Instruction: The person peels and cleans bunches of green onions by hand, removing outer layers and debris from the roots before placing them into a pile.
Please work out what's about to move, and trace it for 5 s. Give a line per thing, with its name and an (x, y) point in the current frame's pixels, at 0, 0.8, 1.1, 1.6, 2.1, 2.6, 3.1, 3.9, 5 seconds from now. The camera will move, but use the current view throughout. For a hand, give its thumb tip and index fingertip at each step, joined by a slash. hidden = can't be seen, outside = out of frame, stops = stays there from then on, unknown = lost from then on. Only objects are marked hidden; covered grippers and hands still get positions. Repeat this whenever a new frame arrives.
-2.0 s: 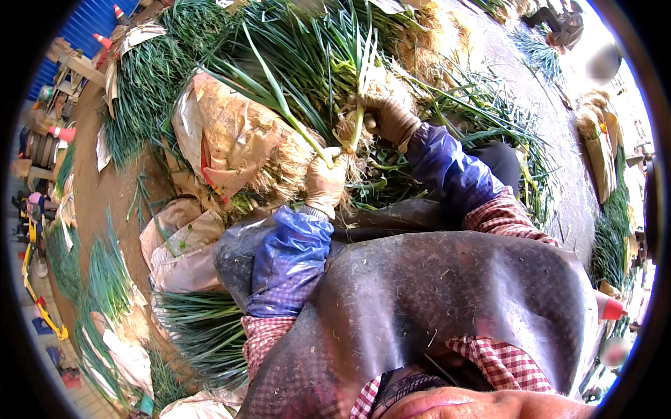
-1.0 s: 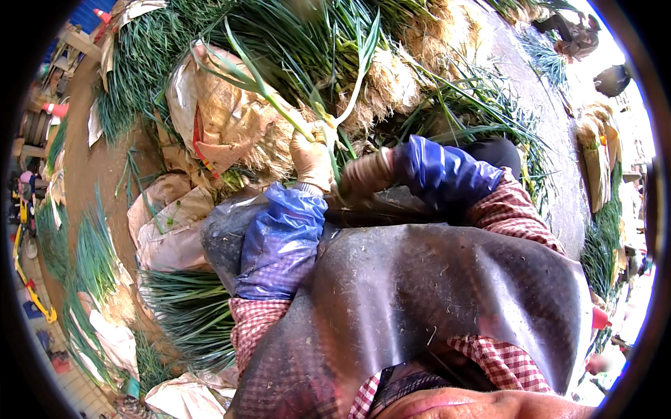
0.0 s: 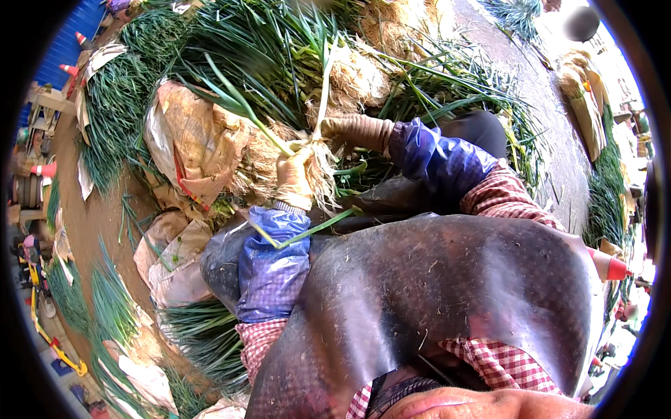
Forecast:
bunch of green onions: (278, 141) (252, 144) (255, 133) (287, 131) (290, 137) (234, 152) (242, 152) (267, 157) (267, 154)
left hand: (309, 147)/(307, 144) (275, 140)/(278, 147) (274, 127)/(276, 116) (321, 133)/(317, 118) (324, 151)/(318, 137) (261, 143)/(265, 142) (267, 144)/(273, 152) (293, 156)/(297, 152) (313, 150)/(309, 145)
right hand: (321, 132)/(317, 138) (391, 59)/(389, 67) (382, 52)/(382, 57) (314, 103)/(306, 87) (317, 135)/(323, 130) (327, 84)/(328, 82) (298, 151)/(305, 153) (313, 170)/(308, 166) (295, 124)/(286, 137)

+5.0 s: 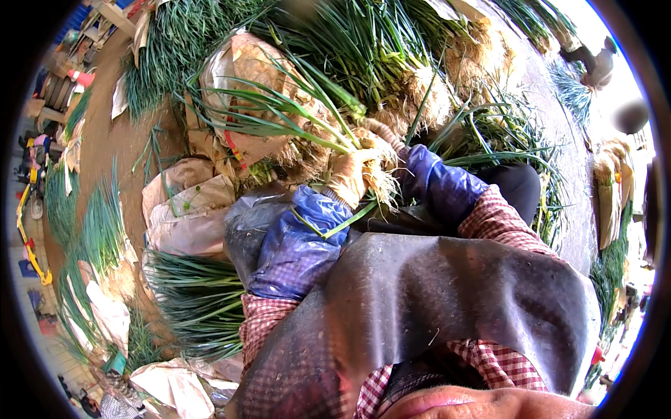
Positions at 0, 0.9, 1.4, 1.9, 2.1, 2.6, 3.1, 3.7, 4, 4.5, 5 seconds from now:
bunch of green onions: (330, 137) (321, 135) (326, 134) (340, 138) (344, 139) (343, 138) (343, 136) (325, 133) (316, 131) (333, 133) (343, 134)
left hand: (375, 150)/(373, 144) (363, 140)/(362, 131) (365, 137)/(365, 130) (377, 149)/(375, 137) (382, 150)/(390, 145) (375, 143)/(381, 140) (378, 141)/(384, 139) (363, 131)/(365, 128) (360, 135)/(359, 135) (363, 135)/(359, 132) (377, 147)/(377, 138)
right hand: (364, 120)/(350, 129) (562, 63)/(565, 50) (415, 109)/(409, 107) (395, 122)/(379, 115) (389, 131)/(383, 122) (417, 97)/(412, 101) (412, 131)/(387, 127) (407, 152)/(407, 153) (377, 142)/(382, 151) (391, 123)/(387, 123) (412, 110)/(399, 115)

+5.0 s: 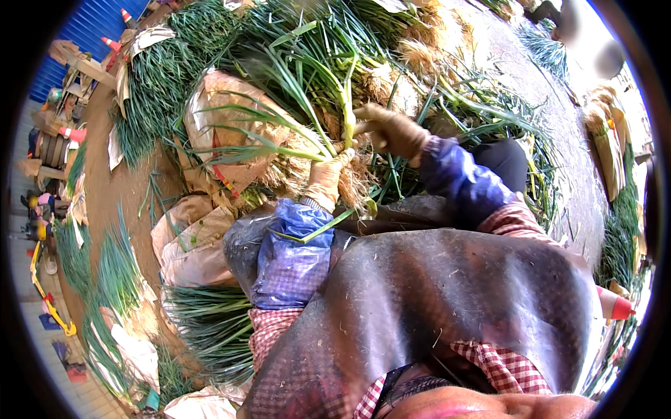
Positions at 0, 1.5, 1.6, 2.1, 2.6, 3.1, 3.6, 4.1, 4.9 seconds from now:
bunch of green onions: (319, 145) (285, 161) (287, 160) (289, 157) (288, 154) (319, 153) (319, 151) (317, 148) (336, 150)
thick green onion: hidden hidden hidden (311, 78) outside (371, 103) (379, 108) (353, 110) (374, 110)
left hand: (352, 150)/(352, 141) (320, 153)/(322, 146) (323, 153)/(325, 146) (326, 150)/(328, 147) (320, 141)/(324, 137) (368, 155)/(364, 147) (370, 160)/(355, 147) (354, 155)/(359, 151) (370, 149)/(376, 149)
right hand: (375, 107)/(366, 115) (313, 126)/(323, 118) (308, 121)/(318, 119) (316, 86)/(316, 92) outside (356, 134)/(346, 126) (388, 71)/(380, 72) (390, 177)/(388, 173) (421, 80)/(382, 84)

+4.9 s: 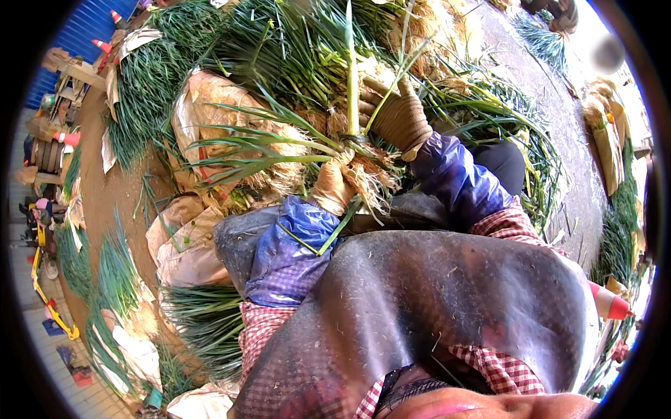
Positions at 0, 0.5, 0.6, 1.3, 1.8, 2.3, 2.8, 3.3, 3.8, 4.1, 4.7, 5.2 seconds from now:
bunch of green onions: (316, 151) (305, 152) (305, 151) (311, 154) (313, 150) (315, 147) (309, 139) (297, 134) (293, 136) (305, 136) (309, 142) (314, 143)
thick green onion: (353, 108) (325, 112) (319, 108) (353, 110) (334, 114) (364, 120) (311, 109) (288, 108) (281, 114) (298, 116) (307, 121) (310, 119)
pair of slender green onions: hidden hidden hidden hidden hidden hidden hidden (342, 61) (371, 6) (341, 95) (342, 101) (350, 113)
left hand: (350, 149)/(357, 148) (339, 147)/(352, 146) (339, 144)/(356, 143) (345, 153)/(362, 151) (349, 150)/(351, 148) (371, 159)/(359, 157) (344, 163)/(342, 144) (330, 145)/(325, 127) (324, 144)/(334, 137) (343, 144)/(343, 136) (345, 151)/(340, 147) (348, 154)/(350, 148)
right hand: (403, 75)/(361, 81) (455, 61)/(440, 62) (478, 72)/(476, 73) (355, 107)/(341, 113) (360, 140)/(353, 140) (377, 143)/(373, 117) (386, 121)/(381, 115) (350, 77)/(354, 61) (375, 16)/(376, 20) (345, 117)/(334, 122) (357, 88)/(353, 90) (372, 164)/(373, 161)

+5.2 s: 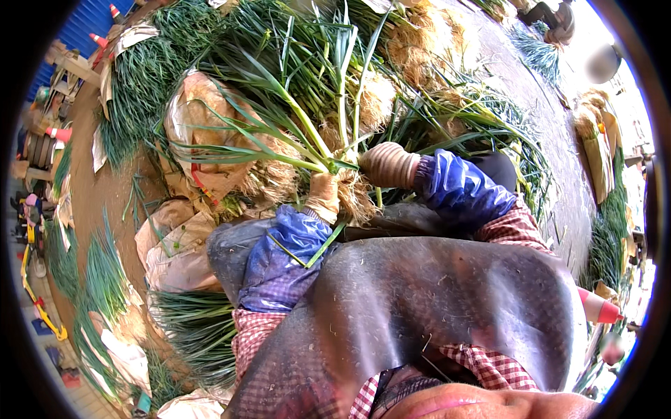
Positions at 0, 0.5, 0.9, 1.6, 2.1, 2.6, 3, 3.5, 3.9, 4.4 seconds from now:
bunch of green onions: (312, 152) (323, 147) (317, 150) (324, 151) (329, 152) (325, 154) (323, 152) (327, 154) (325, 152) (329, 148)
pair of slender green onions: (349, 124) (348, 121) (335, 123) (347, 130) (348, 130) (356, 125) (349, 129) (356, 128) (351, 137) (356, 132)
left hand: (345, 165)/(348, 158) (351, 166)/(355, 150) (345, 169)/(350, 158) (353, 174)/(360, 157) (357, 167)/(355, 159) (356, 173)/(349, 164) (353, 166)/(344, 156) (354, 173)/(348, 159) (352, 165)/(343, 162) (348, 175)/(341, 167)
right hand: (368, 174)/(369, 172) (363, 111)/(362, 86) (342, 143)/(335, 137) (387, 165)/(367, 133) (367, 165)/(366, 165) (359, 161)/(357, 148) (371, 163)/(367, 157) (360, 163)/(356, 158) (360, 182)/(360, 177) (352, 166)/(351, 161)

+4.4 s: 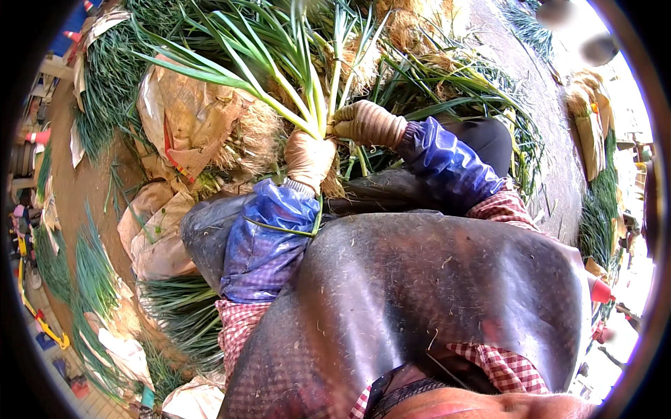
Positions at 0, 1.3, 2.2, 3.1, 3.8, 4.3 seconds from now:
bunch of green onions: (308, 113) (303, 119) (270, 116) (236, 128) (229, 139) (238, 134)
pair of slender green onions: (338, 94) (342, 85) (266, 79) hidden hidden hidden
left hand: (329, 141)/(322, 133) (331, 132)/(334, 127) (315, 143)/(312, 110) (271, 144)/(267, 121) (270, 160)/(266, 135) (275, 149)/(280, 129)
right hand: (334, 131)/(332, 126) (339, 119)/(324, 114) (415, 7)/(413, 10) (270, 92)/(270, 82) (257, 95)/(264, 87) (254, 67)/(255, 63)

